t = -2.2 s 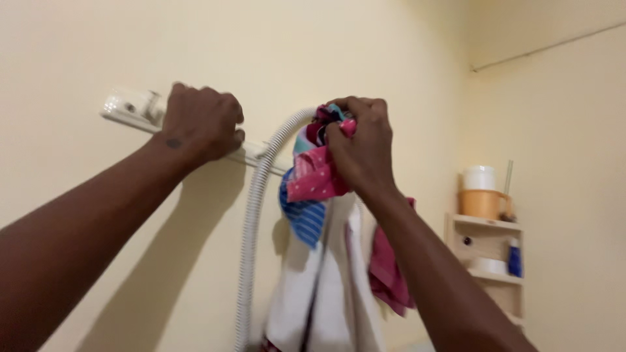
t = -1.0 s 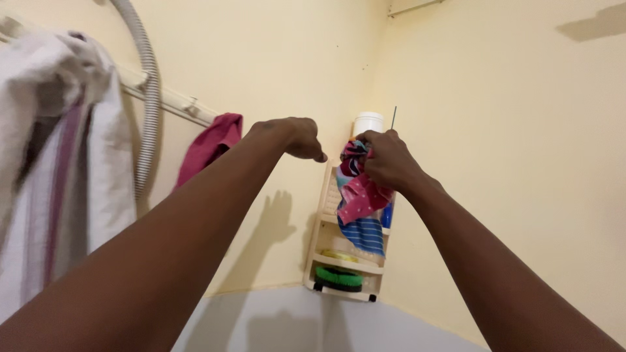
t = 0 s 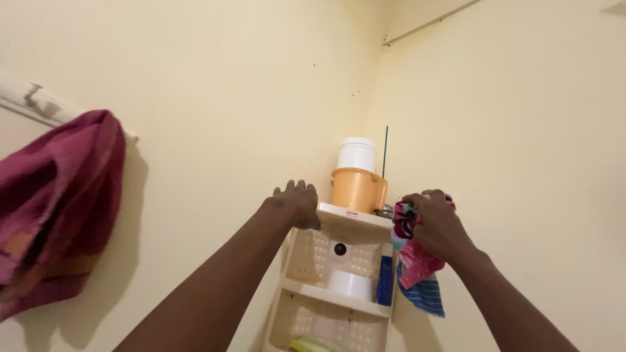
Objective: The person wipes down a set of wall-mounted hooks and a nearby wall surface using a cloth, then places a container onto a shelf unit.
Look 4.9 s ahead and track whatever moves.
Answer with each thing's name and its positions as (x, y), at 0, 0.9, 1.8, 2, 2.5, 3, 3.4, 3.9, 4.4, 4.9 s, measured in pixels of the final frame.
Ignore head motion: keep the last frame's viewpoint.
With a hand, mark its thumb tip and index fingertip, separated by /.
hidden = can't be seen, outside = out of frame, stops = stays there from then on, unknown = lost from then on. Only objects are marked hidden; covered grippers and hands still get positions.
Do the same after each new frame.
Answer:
pink and blue patterned cloth: (417, 256) (411, 258) (409, 258) (411, 257) (416, 245) (405, 257) (400, 275) outside outside outside
orange mug with nested white jar: (357, 178) (357, 178) (356, 177) (357, 175) (353, 151) (347, 172) (328, 196) (334, 305) outside outside
metal holder with green incense stick: (383, 191) (383, 191) (385, 193) (387, 195) (396, 197) (388, 212) (381, 218) (397, 303) outside outside
left hand: (319, 229)/(308, 187) (365, 209)/(333, 194) (373, 214)/(329, 188) (373, 211)/(325, 184) (374, 186)/(327, 174) (366, 211)/(317, 193) (353, 234)/(303, 215) outside/(294, 326) outside outside
right hand: (422, 222)/(405, 198) (388, 220)/(403, 214) (381, 219)/(403, 209) (385, 215)/(406, 206) (393, 203)/(412, 195) (378, 214)/(394, 203) (370, 235)/(384, 222) outside/(394, 333) outside outside

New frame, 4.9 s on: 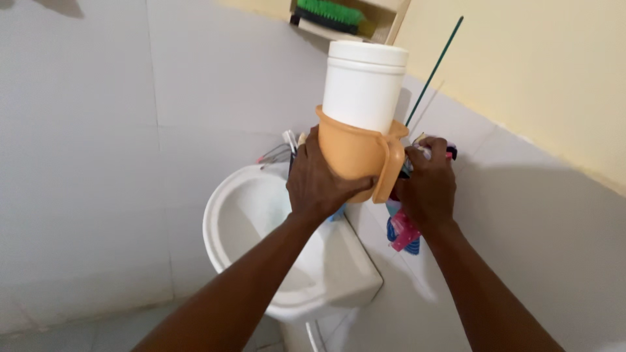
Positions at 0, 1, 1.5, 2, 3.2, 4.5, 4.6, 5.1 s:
pink and blue patterned cloth: (405, 220) outside outside outside outside (430, 71) (432, 19) outside
orange mug with nested white jar: (361, 124) (307, 307) (299, 345) outside (291, 351) (397, 79) (397, 79) hidden
metal holder with green incense stick: (408, 127) (330, 342) hidden hidden hidden hidden hidden hidden
left hand: (372, 181)/(321, 127) (332, 318)/(291, 257) outside/(275, 308) outside/(286, 324) outside/(289, 301) (277, 17)/(278, 3) outside outside
right hand: (390, 181)/(404, 152) outside/(335, 341) (323, 339)/(343, 320) (330, 351)/(342, 317) outside/(316, 323) (410, 5)/outside outside outside

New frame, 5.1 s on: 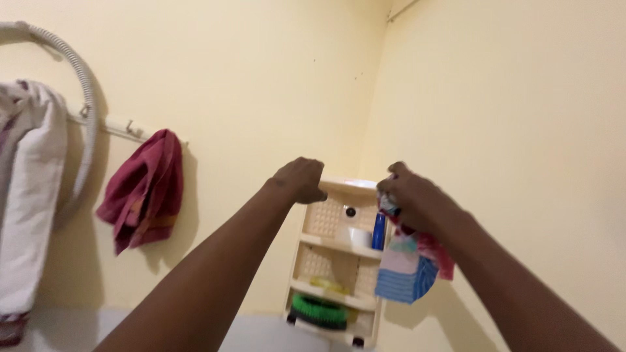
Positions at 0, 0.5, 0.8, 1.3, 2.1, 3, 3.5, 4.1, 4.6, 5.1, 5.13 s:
pink and blue patterned cloth: (411, 256) (387, 195) (377, 173) (373, 174) (348, 180) (348, 174) (356, 173) (353, 166) (359, 169) (374, 176) (375, 176)
left hand: (322, 199)/(314, 181) (339, 165)/(335, 128) (336, 174)/(336, 142) (342, 193)/(339, 158) (336, 196)/(332, 166) (350, 184)/(345, 155) (368, 180)/(363, 154) (362, 160)/(352, 139) (365, 165)/(357, 147) (384, 174)/(378, 158) (385, 173)/(379, 157)
right hand: (402, 218)/(379, 192) (389, 167)/(379, 145) (385, 148)/(382, 131) (339, 147)/(348, 163) (326, 141)/(340, 163) (392, 161)/(395, 169) (389, 157)/(397, 168) (390, 161)/(394, 165) (391, 156)/(397, 165) (380, 145)/(390, 139) (381, 145)/(390, 144)

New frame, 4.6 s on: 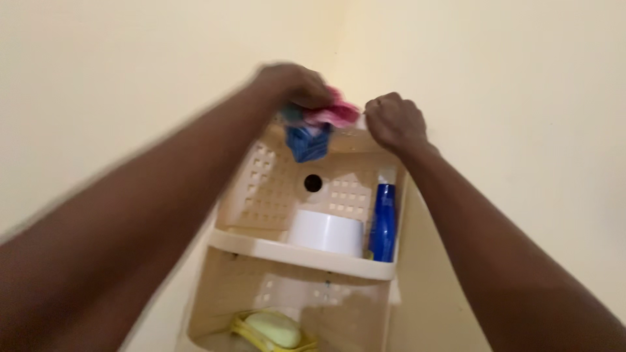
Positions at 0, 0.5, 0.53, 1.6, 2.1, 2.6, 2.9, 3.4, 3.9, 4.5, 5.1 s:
pink and blue patterned cloth: (318, 122) (346, 135) (348, 134) (334, 123) (350, 136) (299, 117) (311, 69) (381, 37) (315, 106) (362, 111) (295, 93)
left hand: (331, 116)/(316, 85) (369, 131)/(354, 104) (369, 130)/(354, 103) (353, 119)/(337, 104) (371, 118)/(353, 107) (358, 106)/(340, 99) (317, 41)/(297, 35) (385, 41)/(350, 30) (313, 63)/(298, 90) (307, 100)/(275, 108) (306, 128)/(281, 96)
right hand: (375, 103)/(376, 121) (376, 73)/(380, 72) (377, 73)/(377, 82) (375, 104)/(375, 111) (380, 70)/(378, 73) (369, 77)/(376, 109) (361, 78)/(378, 55) (370, 54)/(388, 27) (288, 79)/(299, 109) (363, 109)/(388, 131) (271, 69)/(285, 100)

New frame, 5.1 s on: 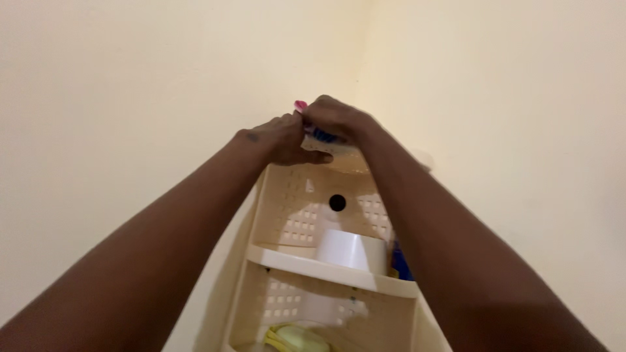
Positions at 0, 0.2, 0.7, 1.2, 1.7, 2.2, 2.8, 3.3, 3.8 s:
pink and blue patterned cloth: (318, 127) (331, 129) (384, 141) (315, 108) (352, 113) (384, 139) (336, 124) (391, 137) (324, 131)
left hand: (328, 159)/(305, 130) (327, 154)/(306, 118) (323, 152)/(305, 110) (317, 152)/(300, 114) (315, 152)/(305, 123) (315, 159)/(308, 133) (312, 155)/(309, 125) (325, 154)/(305, 127) (304, 167)/(297, 132)
right hand: (297, 108)/(309, 133) (317, 115)/(331, 138) (377, 140)/(398, 148) (320, 115)/(332, 131) (365, 140)/(364, 130) (377, 167)/(395, 146) (332, 154)/(349, 144) (377, 160)/(393, 129) (327, 159)/(327, 131)

